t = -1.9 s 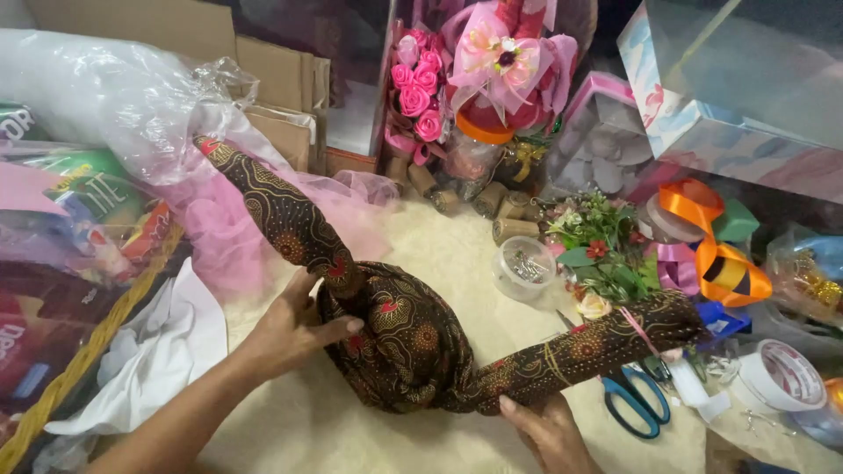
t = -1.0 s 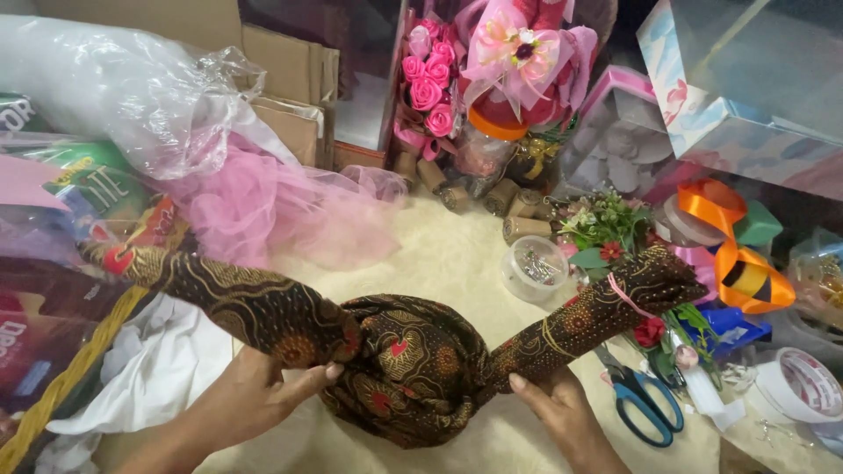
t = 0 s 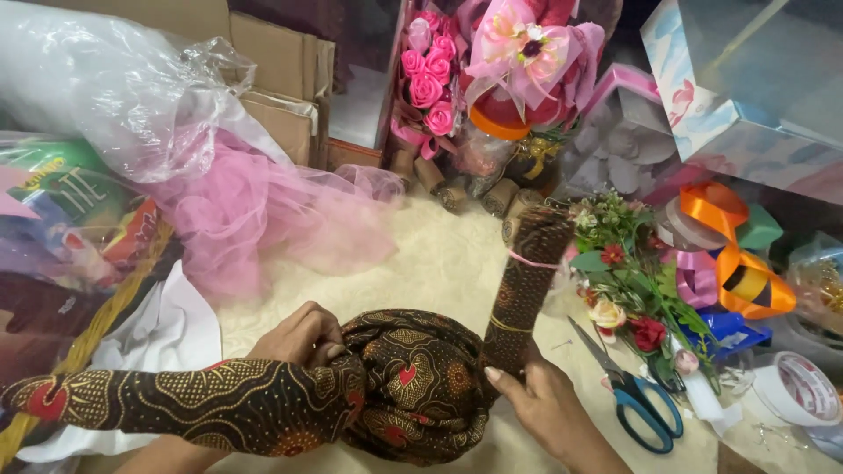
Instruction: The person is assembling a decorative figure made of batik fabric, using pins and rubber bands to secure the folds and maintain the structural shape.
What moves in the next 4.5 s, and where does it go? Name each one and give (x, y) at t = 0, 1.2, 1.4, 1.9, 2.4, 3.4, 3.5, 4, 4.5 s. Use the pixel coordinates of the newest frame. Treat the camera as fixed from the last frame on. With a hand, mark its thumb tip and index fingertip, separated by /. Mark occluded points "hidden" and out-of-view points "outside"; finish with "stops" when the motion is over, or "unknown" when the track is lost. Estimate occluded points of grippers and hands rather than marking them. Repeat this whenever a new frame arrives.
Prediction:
brown batik fabric swan figure: (415, 379) (410, 373) (406, 372) (406, 372) (406, 372) (416, 364) (411, 362) (401, 363) (414, 342)
left hand: (337, 346)/(332, 348) outside (471, 473)/outside (499, 467)/(485, 433) (389, 460)/(394, 471) (343, 395)/(323, 349) (368, 380)/(346, 331) (336, 354)/(334, 332) (378, 401)/(411, 340)
right hand: (495, 374)/(495, 357) (486, 365)/(502, 322) outside/(481, 466) (548, 346)/(547, 350) (562, 265)/(553, 257) (509, 313)/(517, 317) (476, 321)/(500, 313) (512, 326)/(521, 307) (503, 313)/(510, 274)

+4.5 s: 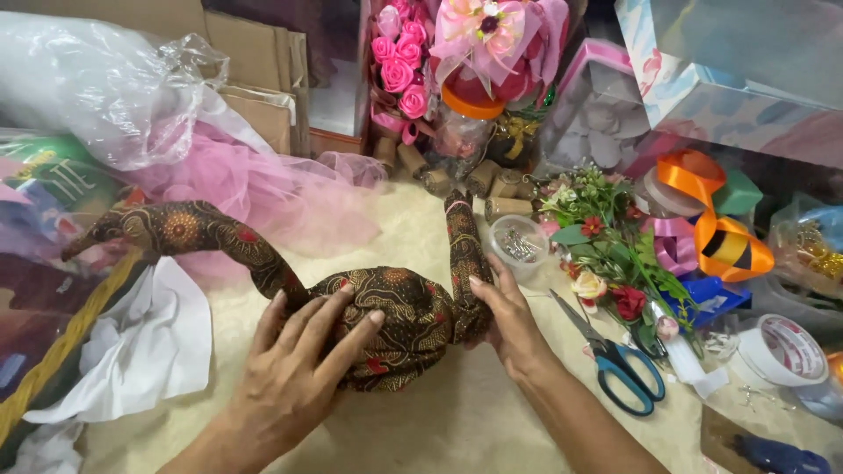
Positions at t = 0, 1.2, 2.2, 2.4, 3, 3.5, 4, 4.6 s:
brown batik fabric swan figure: (385, 316) (399, 316) (387, 312) (383, 312) (332, 291) (319, 294) (327, 295) (330, 296)
left hand: (350, 372)/(375, 311) (400, 317)/(425, 273) (412, 309)/(427, 267) (419, 317)/(429, 268) (415, 291)/(414, 264) (410, 302)/(412, 270) (419, 299)/(421, 267) (420, 300)/(423, 270)
right hand: (473, 285)/(484, 250) (465, 323)/(462, 316) (444, 316)/(439, 303) (441, 319)/(441, 306) (450, 319)/(444, 308) (436, 312)/(429, 302) (430, 317)/(435, 301) (427, 319)/(432, 298)

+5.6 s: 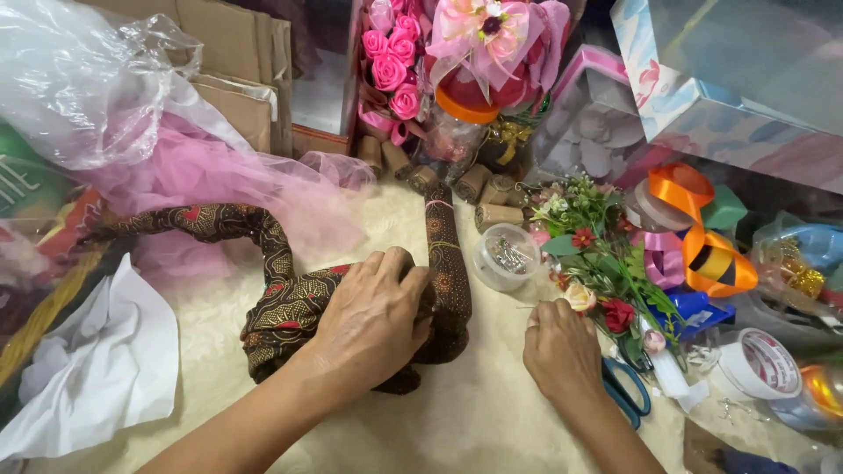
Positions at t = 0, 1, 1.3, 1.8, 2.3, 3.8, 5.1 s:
brown batik fabric swan figure: (316, 305) (350, 359) (326, 438) (371, 443) (393, 444) (458, 385) (426, 348)
left hand: (421, 318)/(424, 274) (273, 351)/(291, 305) (239, 462)/(296, 394) outside/(344, 442) outside/(372, 463) (367, 395)/(342, 320) (284, 340)/(319, 290)
right hand: (533, 326)/(535, 322) (445, 312)/(443, 290) (440, 291)/(439, 260) (387, 272)/(379, 244) outside/(398, 407) (491, 399)/(460, 320) (446, 350)/(437, 288)

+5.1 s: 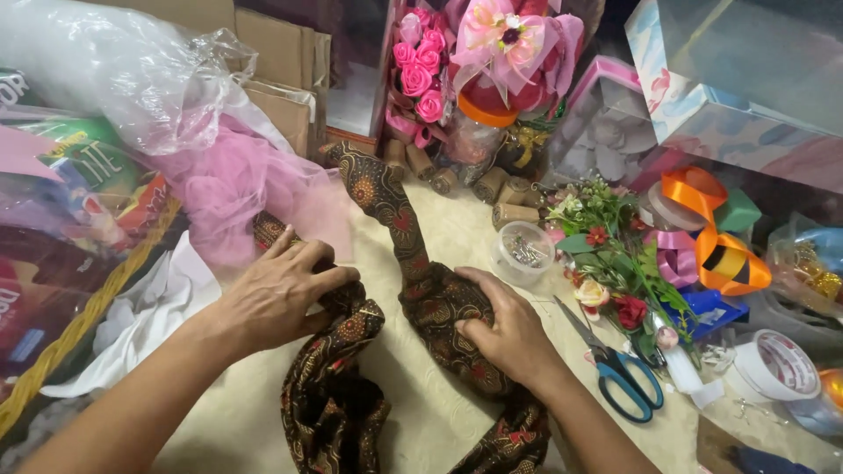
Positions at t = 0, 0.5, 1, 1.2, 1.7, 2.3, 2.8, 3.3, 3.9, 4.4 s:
brown batik fabric swan figure: (448, 327) (427, 316) (446, 321) (456, 307) (459, 299) (469, 314) (469, 336) (463, 357) (455, 365) (428, 357)
left hand: (319, 317)/(352, 272) (358, 341)/(367, 321) (374, 332)/(381, 316) (373, 343)/(374, 331) (443, 433)/(430, 404) (479, 417)/(503, 397) (448, 346)/(475, 298) (425, 385)/(459, 326) (515, 430)/(507, 348) (511, 393)/(516, 364)
right hand: (467, 327)/(459, 272) (447, 307)/(448, 262) outside/(488, 446) outside/(546, 440) (507, 443)/(483, 361) (587, 396)/(559, 334) (640, 385)/(604, 344) (593, 373)/(572, 328) (562, 387)/(545, 362) (563, 399)/(548, 336)

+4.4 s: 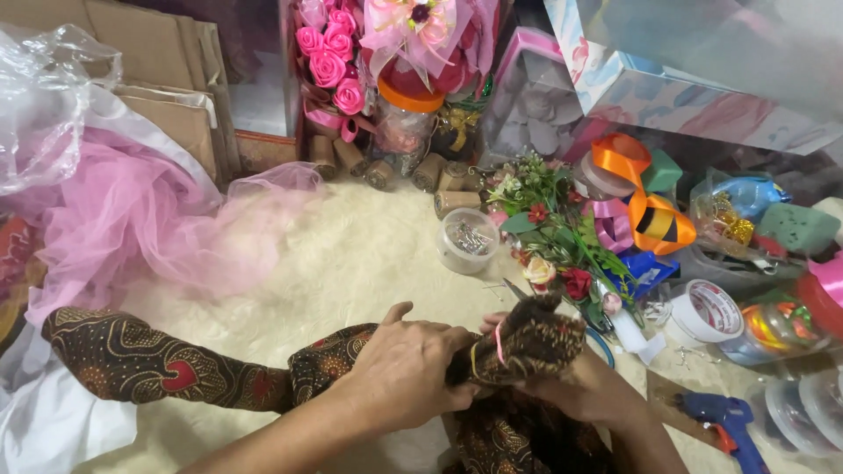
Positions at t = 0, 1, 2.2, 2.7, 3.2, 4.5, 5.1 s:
left hand: (459, 393)/(463, 360) (465, 383)/(460, 358) (474, 372)/(441, 354) (473, 376)/(452, 346) (471, 381)/(442, 357) (464, 378)/(452, 356) (471, 387)/(468, 355)
right hand: (512, 389)/(492, 327) (521, 368)/(512, 328) unknown

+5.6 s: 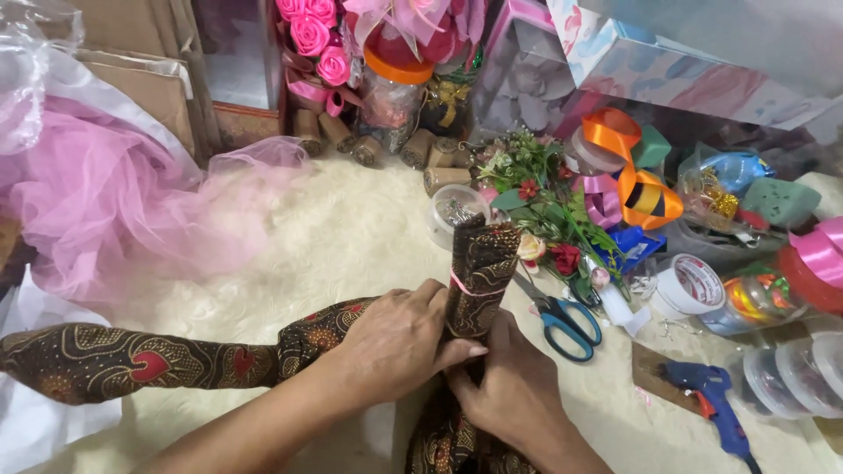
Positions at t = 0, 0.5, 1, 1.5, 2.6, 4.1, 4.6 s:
brown batik fabric swan figure: (345, 336) (335, 342) (332, 341) (356, 340) (361, 340) (373, 346) (373, 343)
left hand: (483, 348)/(449, 299) (408, 385)/(410, 324) (443, 367)/(430, 305) (427, 454)/(445, 445) (307, 404)/(337, 338) unknown
right hand: (454, 368)/(479, 319) (466, 354)/(483, 308) (464, 350)/(479, 312) (457, 342)/(476, 292) (452, 367)/(469, 322) (453, 366)/(460, 293) (455, 369)/(452, 327)

